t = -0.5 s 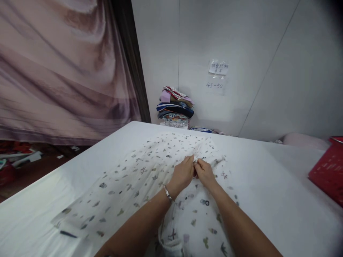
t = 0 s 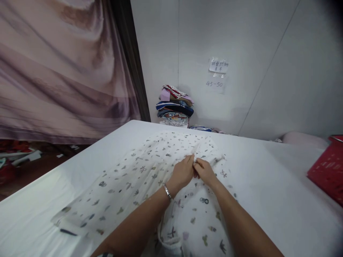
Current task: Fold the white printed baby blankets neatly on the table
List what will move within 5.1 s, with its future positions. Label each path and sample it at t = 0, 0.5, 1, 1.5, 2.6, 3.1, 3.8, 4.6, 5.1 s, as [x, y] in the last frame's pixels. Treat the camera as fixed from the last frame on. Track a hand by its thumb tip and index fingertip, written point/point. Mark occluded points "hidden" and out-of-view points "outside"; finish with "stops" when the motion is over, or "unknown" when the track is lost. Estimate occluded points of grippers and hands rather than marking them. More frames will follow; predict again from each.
white printed baby blanket: [166, 180] [166, 178] [166, 179] [167, 183] [163, 181] [163, 179] [163, 181] [179, 178] [196, 173]
left hand: [193, 166]/[195, 156] [195, 166]/[196, 153] [185, 167]/[188, 163] [191, 178]/[192, 178] [188, 169]/[186, 171] [187, 173]/[184, 180] [181, 175]/[183, 173] [276, 213]/[273, 210] [318, 203]/[320, 205]
right hand: [194, 163]/[196, 169] [203, 153]/[203, 165] [213, 146]/[214, 158] unknown

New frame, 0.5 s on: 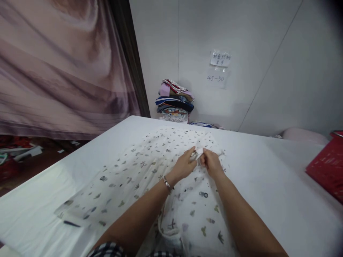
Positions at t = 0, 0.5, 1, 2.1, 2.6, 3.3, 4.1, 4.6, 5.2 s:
white printed baby blanket: [166, 173] [165, 174] [166, 178] [163, 176] [162, 174] [163, 176] [179, 173] [196, 168] [193, 160]
left hand: [195, 162]/[196, 149] [184, 162]/[188, 158] [190, 173]/[191, 173] [188, 165]/[186, 167] [187, 169]/[184, 175] [181, 170]/[182, 168] [274, 207]/[271, 204] [315, 198]/[316, 200] [303, 200]/[289, 190]
right hand: [203, 149]/[203, 160] [213, 142]/[214, 154] unknown

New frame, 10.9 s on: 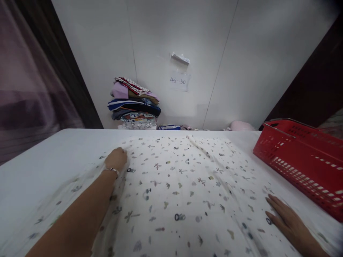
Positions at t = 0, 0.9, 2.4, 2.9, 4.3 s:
white printed baby blanket: [167, 187] [167, 184] [165, 188] [166, 199] [168, 202]
left hand: [126, 152]/[124, 154] [120, 149]/[115, 152] outside outside outside/[135, 238]
right hand: [269, 216]/[266, 199] [268, 215]/[266, 199] [278, 211]/[276, 199] [297, 226]/[288, 213] [251, 204]/[248, 190]

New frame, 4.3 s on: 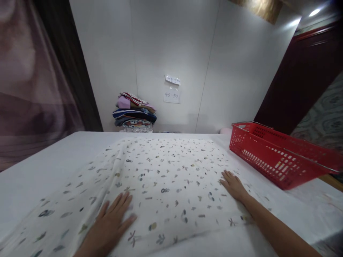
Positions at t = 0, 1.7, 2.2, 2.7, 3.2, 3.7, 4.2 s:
white printed baby blanket: [158, 177] [156, 174] [156, 175] [160, 170] [160, 174] [158, 178] [158, 177]
right hand: [220, 180]/[221, 172] [204, 148]/[205, 145] [200, 144]/[201, 142] [204, 143]/[207, 141] [212, 159]/[212, 155] [215, 172]/[215, 166] [236, 186]/[236, 179]

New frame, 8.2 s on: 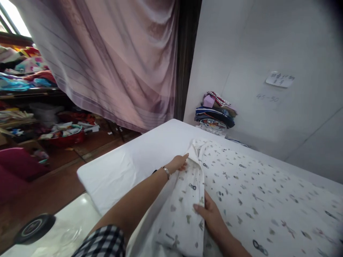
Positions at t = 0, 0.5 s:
left hand: [190, 154]/[188, 162] [198, 149]/[190, 145]
right hand: [196, 205]/[195, 185] [188, 222]/[184, 198]

